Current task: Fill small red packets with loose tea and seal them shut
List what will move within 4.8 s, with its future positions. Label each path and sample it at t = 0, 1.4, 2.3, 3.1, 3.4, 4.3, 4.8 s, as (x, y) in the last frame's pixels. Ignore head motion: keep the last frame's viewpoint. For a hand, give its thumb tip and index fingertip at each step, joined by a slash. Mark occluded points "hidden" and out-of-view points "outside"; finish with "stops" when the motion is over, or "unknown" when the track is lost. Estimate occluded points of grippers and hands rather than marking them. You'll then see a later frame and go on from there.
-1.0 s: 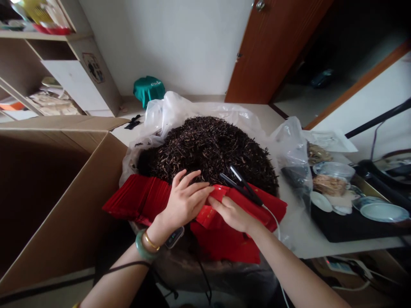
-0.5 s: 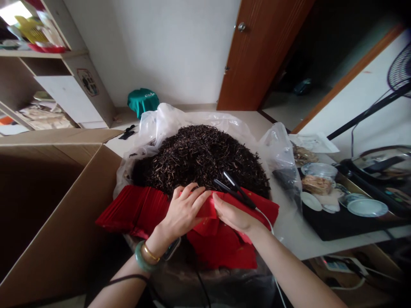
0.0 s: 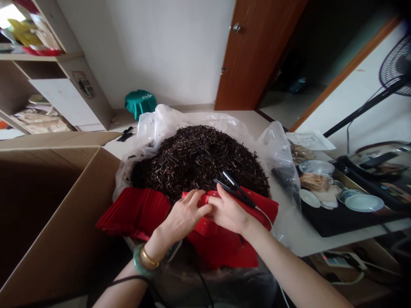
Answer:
red packet with gold label: (204, 202) (190, 191) stops
left hand: (203, 209)/(206, 208) (189, 195)/(189, 186) (190, 195)/(188, 186) stops
right hand: (214, 182)/(191, 201) (201, 172)/(194, 167) (193, 183)/(185, 171) (197, 173)/(183, 165) (199, 195)/(193, 187) (200, 175)/(197, 174) (191, 192)/(188, 182)

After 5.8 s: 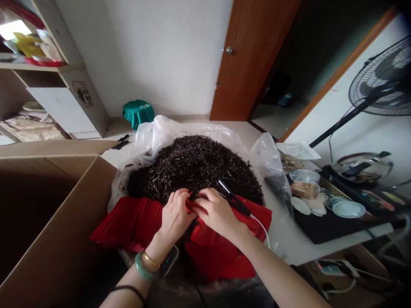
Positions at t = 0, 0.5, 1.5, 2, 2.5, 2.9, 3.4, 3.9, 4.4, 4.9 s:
red packet with gold label: (191, 206) (190, 205) (194, 208) (194, 206) (192, 211) (195, 217) (198, 214) stops
left hand: (191, 204)/(190, 196) (197, 209)/(189, 208) (202, 212)/(190, 211) (200, 209)/(190, 209) (196, 211)/(193, 207) (197, 211)/(188, 215) (196, 209)/(189, 214) (199, 211)/(193, 215) (198, 207)/(191, 197) (198, 209)/(198, 201)
right hand: (195, 207)/(193, 205) (198, 208)/(187, 201) (202, 196)/(198, 195) (202, 201)/(200, 199) (199, 207)/(196, 209) (198, 210)/(202, 213) (197, 207)/(198, 205) (200, 209)/(206, 219) (201, 203)/(199, 197) (205, 198)/(199, 200)

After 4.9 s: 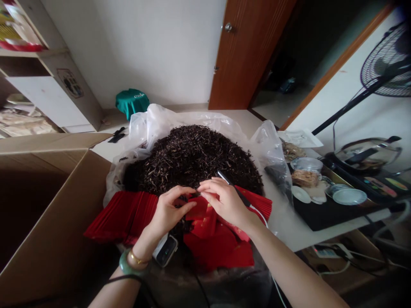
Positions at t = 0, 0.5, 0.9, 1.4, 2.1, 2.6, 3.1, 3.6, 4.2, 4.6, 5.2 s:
red packet with gold label: (196, 208) (192, 212) (191, 211) (190, 210) (190, 211) (190, 211) (188, 210) (188, 208) (189, 210) (192, 215) (191, 215)
black handheld heat sealer: (234, 189) (234, 189) (234, 189) (234, 189) (234, 189) (234, 189) (222, 185) (222, 185) (216, 188) (203, 201) (201, 199)
left hand: (195, 202)/(195, 194) (193, 200)/(189, 203) (195, 203)/(190, 201) (194, 194)/(187, 197) (190, 194)/(182, 198) (202, 204)/(199, 199) (200, 200)/(199, 198) (198, 199)/(197, 195) (201, 205)/(200, 204) (210, 217)/(207, 207) (208, 214)/(204, 207)
right hand: (202, 191)/(196, 193) (197, 200)/(196, 203) (197, 199)/(198, 204) (200, 195)/(197, 192) (196, 196)/(200, 194) (198, 196)/(199, 200) (212, 190)/(211, 174) (224, 193)/(224, 186) (217, 199)/(211, 178) (203, 211)/(200, 201) (201, 206)/(199, 203)

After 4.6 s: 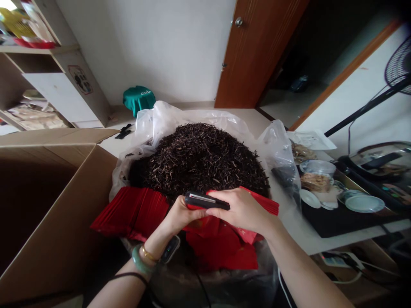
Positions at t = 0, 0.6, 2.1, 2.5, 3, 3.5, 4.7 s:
red packet with gold label: (195, 214) (195, 213) (196, 216) (205, 219) (173, 209) (166, 201) (166, 201)
black handheld heat sealer: (209, 201) (207, 199) (211, 181) (209, 180) (227, 176) (230, 183) (240, 189)
left hand: (214, 218)/(211, 207) (212, 214)/(209, 207) (200, 193)/(198, 194) (203, 192)/(208, 198) (179, 187)/(180, 180) (204, 239)/(201, 225) (194, 195)/(195, 196)
right hand: (207, 210)/(204, 200) (206, 205)/(203, 202) (210, 188)/(207, 182) (204, 197)/(204, 184) (229, 187)/(230, 180) (234, 192)/(236, 186) (204, 197)/(199, 199)

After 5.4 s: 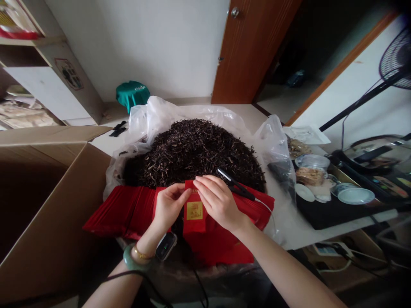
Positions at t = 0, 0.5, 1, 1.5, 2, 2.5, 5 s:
red packet with gold label: (195, 207) (191, 213) (201, 190) (201, 191) (202, 193) (202, 196) (184, 186)
left hand: (191, 190)/(191, 189) (192, 192)/(194, 192) (190, 193)/(193, 194) (191, 196)/(194, 178) (191, 196)/(194, 179) (195, 204)/(200, 186) (183, 194)/(184, 187)
right hand: (201, 193)/(188, 184) (200, 190)/(200, 194) (198, 196)/(202, 200) (196, 199)/(190, 198) (197, 194)/(186, 193) (199, 193)/(182, 198) unknown

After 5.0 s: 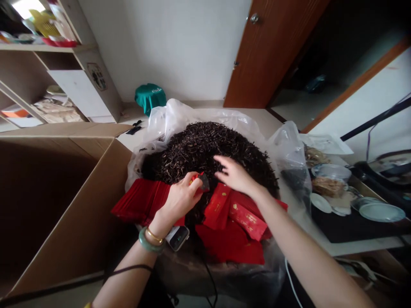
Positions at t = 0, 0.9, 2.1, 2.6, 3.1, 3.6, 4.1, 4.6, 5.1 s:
left hand: (198, 191)/(200, 184) (199, 192)/(198, 185) (202, 189)/(199, 179) (201, 189)/(200, 181) (199, 188)/(198, 180) (199, 188)/(197, 175) (199, 188)/(195, 176) (200, 188)/(198, 175) (199, 188)/(197, 180)

